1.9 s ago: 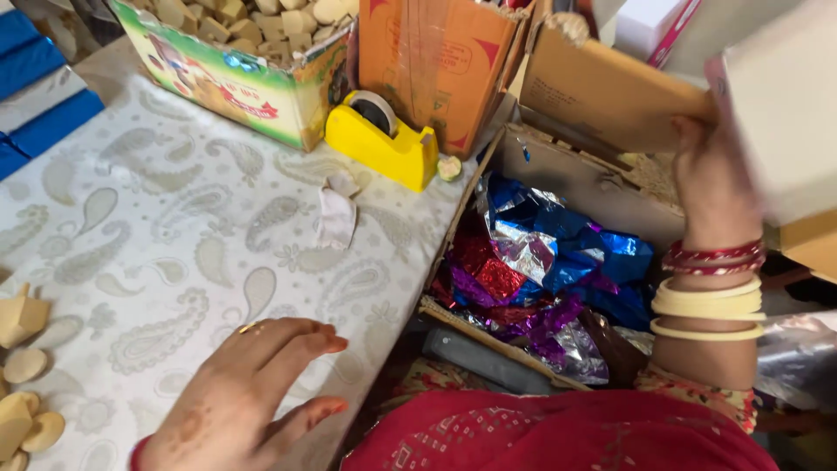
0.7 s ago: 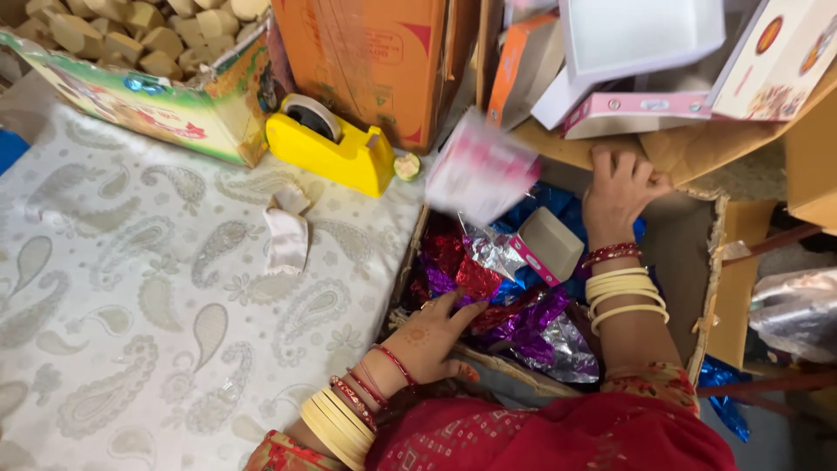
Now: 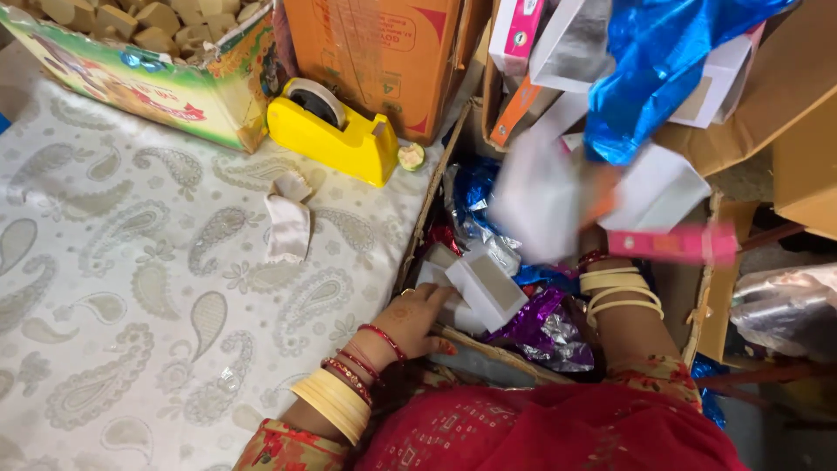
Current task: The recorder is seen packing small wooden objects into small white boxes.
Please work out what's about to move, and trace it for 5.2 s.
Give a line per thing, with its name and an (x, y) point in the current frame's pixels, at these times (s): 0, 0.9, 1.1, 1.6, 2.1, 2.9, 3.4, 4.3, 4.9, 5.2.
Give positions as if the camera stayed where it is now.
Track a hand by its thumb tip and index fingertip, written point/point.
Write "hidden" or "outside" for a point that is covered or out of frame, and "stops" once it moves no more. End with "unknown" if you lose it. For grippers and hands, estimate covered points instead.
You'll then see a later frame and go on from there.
white wiping cloth: (288, 220) (288, 220) (288, 220) (288, 220) (288, 220) hidden hidden hidden (224, 248) outside
small white box base: hidden (423, 279) (418, 274) (413, 263) (412, 263) (212, 307) (78, 372) (78, 396) (81, 394) (87, 407)
pink and white printed box lid: hidden (438, 279) (436, 272) (432, 263) (433, 264) (260, 277) (98, 330) (72, 341) stops
large brown cardboard carton: (660, 85) (635, 121) (635, 121) (635, 121) (635, 121) (635, 121) hidden hidden hidden hidden
blue foil sheet: (660, 65) (660, 65) (660, 65) (636, 241) (588, 282) hidden hidden hidden hidden hidden
pink-edged box lid with grey interior: hidden (496, 274) (494, 264) (476, 260) (476, 260) (487, 256) (496, 262) (496, 262) (496, 262) hidden
left hand: (453, 352)/(453, 285) (450, 310)/(410, 234) (447, 302)/(405, 234) (426, 288)/(391, 232) (450, 307)/(432, 249) (261, 306)/(178, 286) (177, 406)/(49, 406) (3, 451)/(17, 398) (73, 423)/outside (60, 425)/outside
right hand: (587, 206)/(587, 189) (494, 321)/(482, 302) (551, 294)/(555, 261) (577, 283)/(579, 243) (606, 243)/(614, 243) (457, 304)/(480, 272) (122, 424)/(51, 279) (139, 224)/(126, 192) (231, 256)/(210, 243) (23, 404)/outside

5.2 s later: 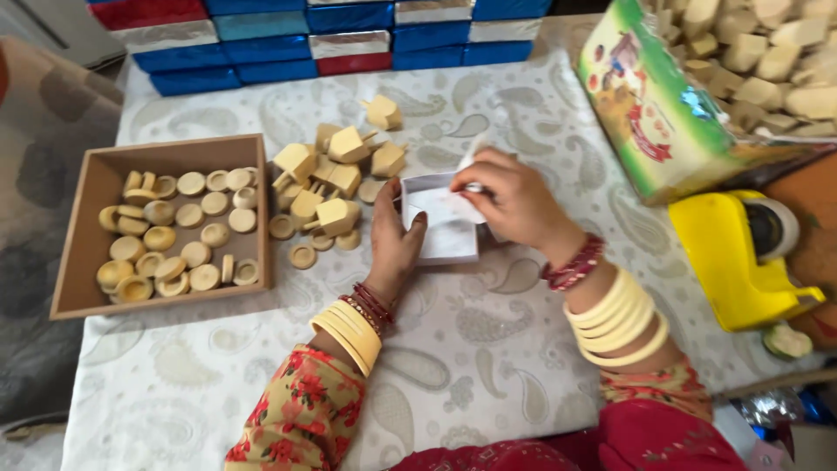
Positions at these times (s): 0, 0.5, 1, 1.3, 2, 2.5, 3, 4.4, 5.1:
white wiping cloth: (466, 181) (424, 173) hidden hidden hidden (434, 222) (436, 183) hidden hidden
small white box base: (439, 220) (444, 216) (427, 208) (411, 202) (422, 207) (408, 191) (425, 212) (435, 180) (450, 178)
left hand: (421, 214)/(396, 178) (406, 197)/(389, 164) (428, 222)/(413, 155) (390, 195)/(400, 146) (429, 229)/(413, 161) (399, 215)/(402, 145) (405, 210)/(422, 157) (438, 205)/(408, 160) (444, 209)/(410, 168)
right hand: (467, 195)/(460, 186) (429, 226)/(417, 214) (432, 211)/(424, 194) (425, 241)/(418, 238) (429, 240)/(419, 225) (450, 220)/(444, 215) (441, 204)/(434, 192) (445, 186)/(446, 175) (459, 186)/(459, 175)

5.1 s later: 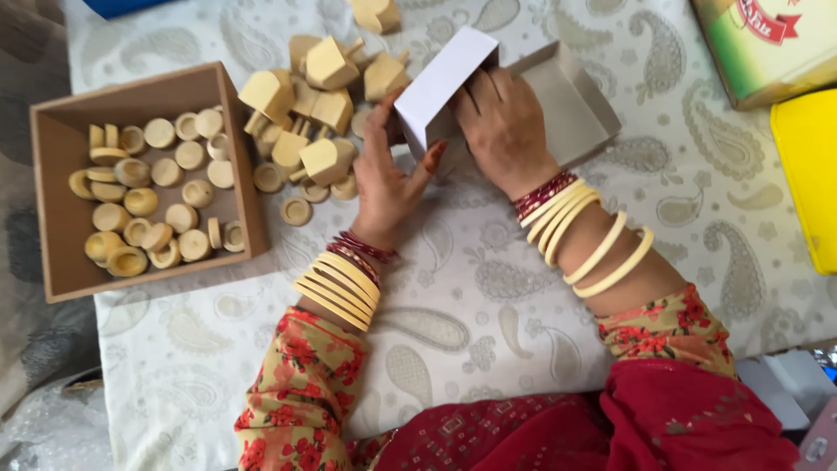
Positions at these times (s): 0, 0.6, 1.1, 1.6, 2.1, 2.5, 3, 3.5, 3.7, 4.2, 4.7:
white wiping cloth: hidden hidden (546, 93) (503, 78) (424, 84) (384, 106) (370, 123) (383, 71) (421, 34) (402, 61) (379, 94)
small white box base: (445, 98) (444, 108) (440, 130) (439, 99) (421, 131) (441, 103) (435, 100) (429, 96) (417, 113) (426, 98) (362, 103)
left hand: (439, 141)/(390, 89) (437, 154)/(395, 100) (438, 148)/(406, 99) (425, 145)/(411, 119) (379, 128)/(403, 110) (364, 126)/(397, 108) (371, 129)/(392, 107) (401, 136)/(398, 114) (411, 137)/(407, 114) (430, 140)/(425, 109) (425, 151)/(413, 111)
right hand: (458, 108)/(456, 94) (439, 181)/(429, 166) (589, 94)/(570, 91) (523, 63)/(503, 35) (457, 109)/(423, 78) (391, 162)/(383, 109) (400, 158)/(387, 102) (389, 143)/(389, 72) (416, 85)/(423, 22) (423, 82)/(430, 11) (371, 176)/(363, 107)

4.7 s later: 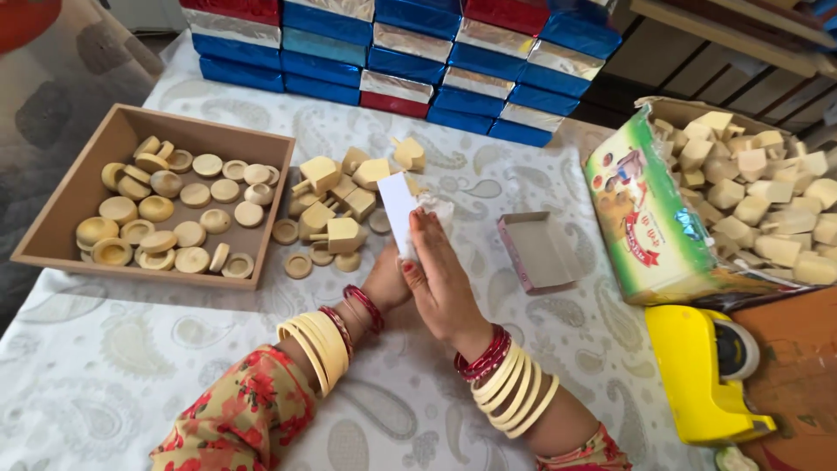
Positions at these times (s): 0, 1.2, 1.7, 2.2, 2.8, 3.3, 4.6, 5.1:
white wiping cloth: (437, 209) hidden (424, 254) (430, 236) (436, 215) (488, 241) (490, 234) (484, 233)
small white box base: (400, 213) (440, 229) (443, 221) (453, 245) (441, 264) (463, 263) (446, 240) (440, 260)
left hand: (434, 262)/(434, 231) (442, 284)/(455, 257) (448, 275)/(449, 256) (462, 297)/(460, 265) (437, 307)/(454, 251) (469, 322)/(474, 282) (428, 258)/(418, 217) (455, 282)/(446, 259)
right hand: (410, 261)/(419, 214) (467, 232)/(459, 210) (447, 264)/(436, 244) (476, 201)/(456, 194) (439, 286)/(417, 246) (483, 208)/(436, 236) (500, 208)/(484, 205) (450, 237)/(456, 238)

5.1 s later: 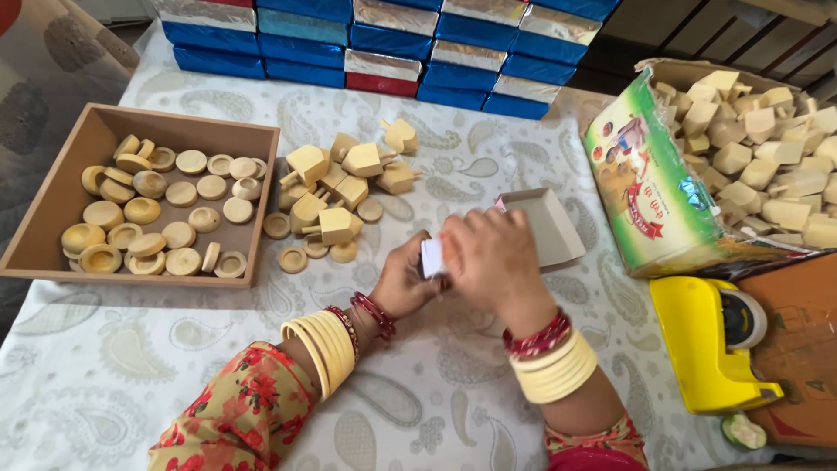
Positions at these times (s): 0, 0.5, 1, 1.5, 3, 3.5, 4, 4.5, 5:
white wiping cloth: (480, 229) (473, 229) (422, 273) hidden (438, 247) hidden hidden hidden hidden
small white box base: (435, 258) (445, 252) (499, 247) (434, 249) (426, 259) (433, 269) (417, 255) (436, 270) (450, 266)
left hand: (451, 280)/(442, 256) (453, 269)/(437, 242) (449, 268)/(432, 217) (443, 267)/(434, 230) (382, 229)/(435, 222) (422, 255)/(438, 217) (394, 245)/(415, 213) (445, 289)/(428, 213) (458, 316)/(442, 227)
right hand: (445, 235)/(451, 235) (488, 213)/(462, 208) (430, 253)/(428, 239) (448, 235)/(440, 223) (443, 275)/(447, 241) (450, 247)/(447, 239) (418, 298)/(405, 289) (436, 259)/(434, 236) (415, 300)/(408, 240)

